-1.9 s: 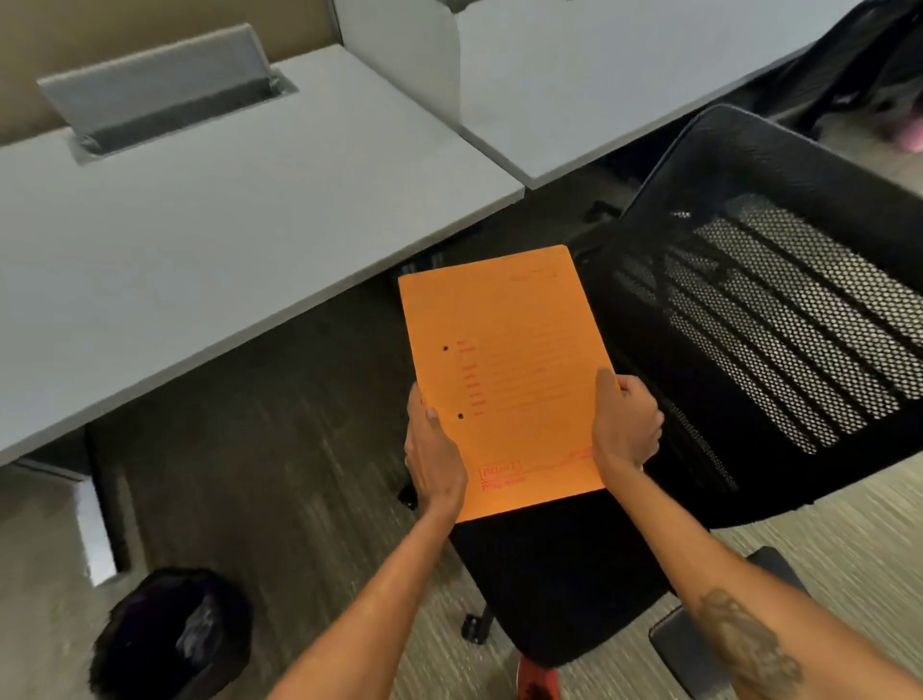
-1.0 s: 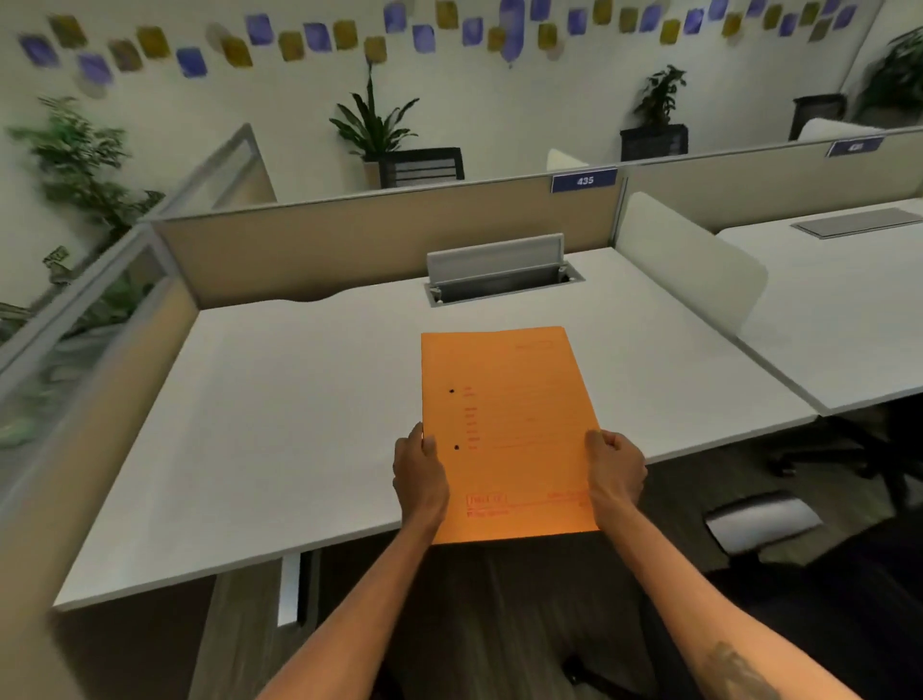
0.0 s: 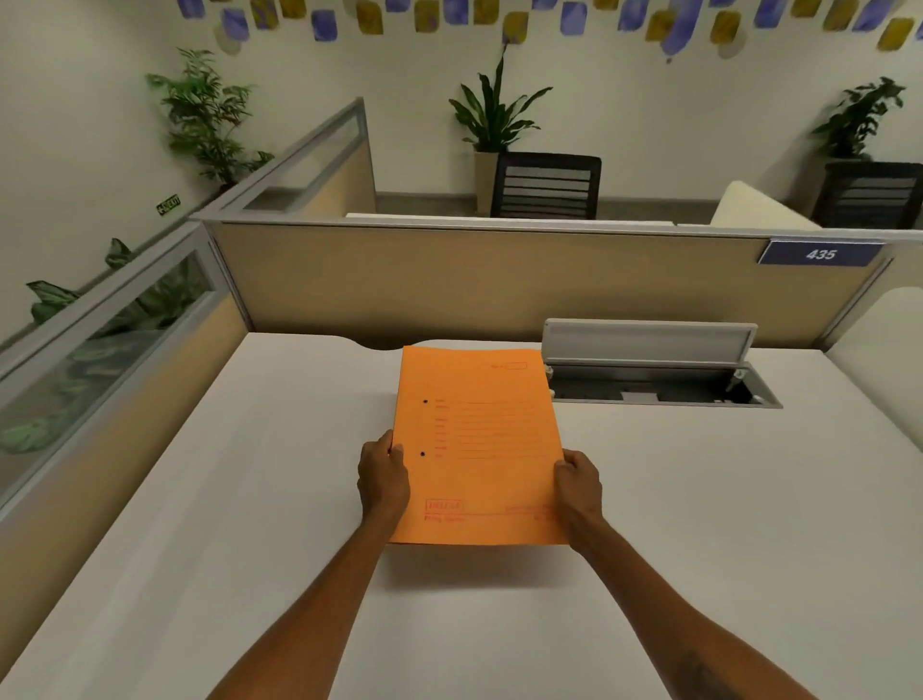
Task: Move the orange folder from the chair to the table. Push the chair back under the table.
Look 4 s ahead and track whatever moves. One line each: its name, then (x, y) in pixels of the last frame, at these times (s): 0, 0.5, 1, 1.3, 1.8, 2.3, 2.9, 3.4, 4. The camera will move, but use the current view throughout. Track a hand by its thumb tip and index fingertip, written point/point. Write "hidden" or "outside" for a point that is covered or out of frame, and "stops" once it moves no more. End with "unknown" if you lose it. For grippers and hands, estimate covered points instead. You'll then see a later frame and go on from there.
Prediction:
orange folder: (476, 442) (477, 415) stops
left hand: (391, 442)/(402, 445) (410, 409)/(410, 403) (410, 411)/(405, 409) (417, 418)/(401, 408) (432, 456)/(414, 423) (419, 672)/(397, 579) outside unknown
right hand: (567, 465)/(557, 457) (549, 425)/(544, 425) (539, 423)/(543, 420) (533, 428)/(541, 421) (520, 449)/(523, 436) (537, 650)/(560, 581) outside unknown

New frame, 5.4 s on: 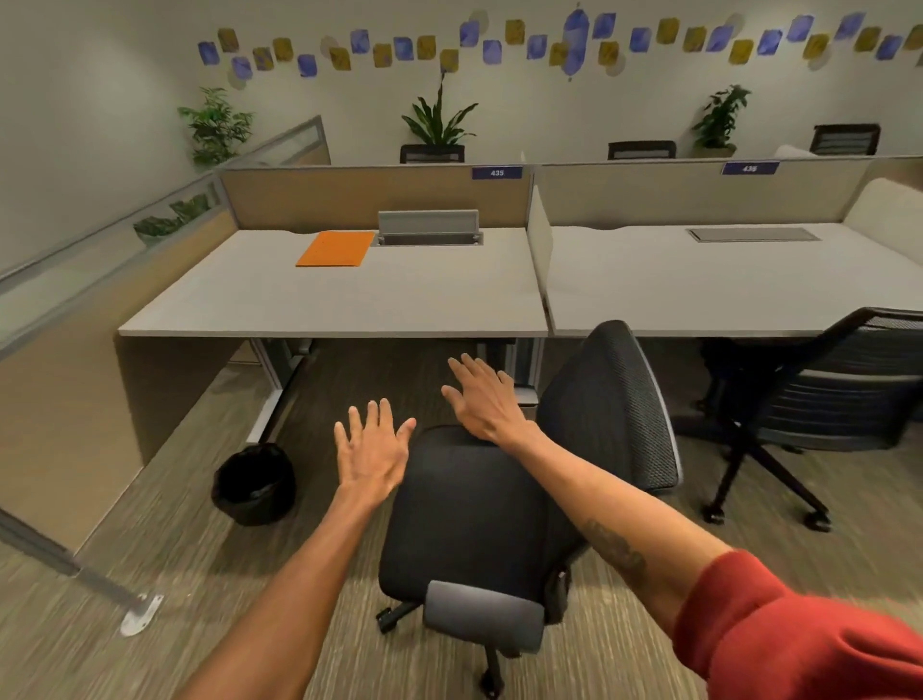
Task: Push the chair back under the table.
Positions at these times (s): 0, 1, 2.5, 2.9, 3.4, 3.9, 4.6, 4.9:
black mesh office chair: (534, 505) (534, 505) (504, 481) (467, 483) (427, 502) (390, 510) (362, 477) (346, 451)
left hand: (413, 418)/(385, 397) (657, 385)/(609, 385) (617, 419)/(572, 403) (557, 447)/(520, 424) (460, 490)/(435, 457) (376, 501)/(336, 494) (325, 460)/(305, 447) (304, 431)/(291, 422)
right hand: (452, 386)/(459, 358) (621, 361)/(603, 347) (577, 379)/(573, 392) (526, 412)/(528, 420) (473, 465)/(454, 444) (418, 489)/(416, 458) (364, 452)/(381, 432) (340, 427)/(363, 410)

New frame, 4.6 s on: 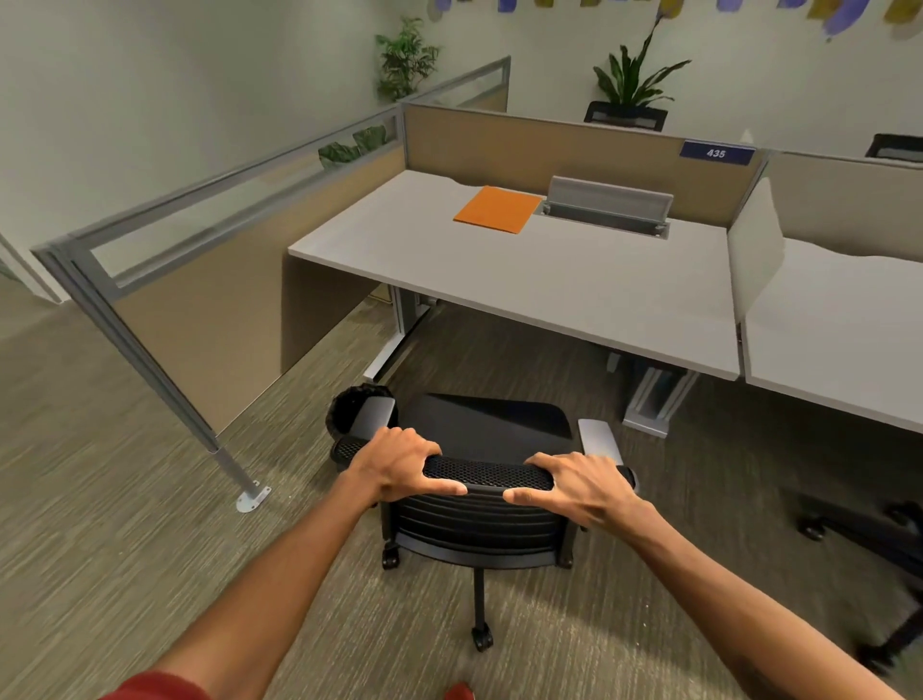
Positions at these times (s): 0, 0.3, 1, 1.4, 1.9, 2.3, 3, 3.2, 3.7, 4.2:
black mesh office chair: (482, 488) (464, 437) (447, 394) (414, 389) (412, 358) (435, 326) (448, 300) (445, 291) stops
left hand: (464, 483)/(438, 445) (445, 434)/(428, 409) (406, 390)/(407, 365) (386, 381)/(391, 360) (388, 346)/(398, 334) (408, 311)/(416, 303) (426, 277)/(434, 272) (428, 270)/(435, 267) (429, 265)/(436, 263) (428, 268)/(432, 256)
right hand: (509, 489)/(525, 458) (484, 443)/(507, 422) (452, 398)/(496, 401) (430, 392)/(477, 399) (436, 359)/(475, 369) (449, 320)/(484, 329) (463, 283)/(494, 296) (463, 278)/(494, 291) (463, 272)/(489, 282) (461, 275)/(484, 271)

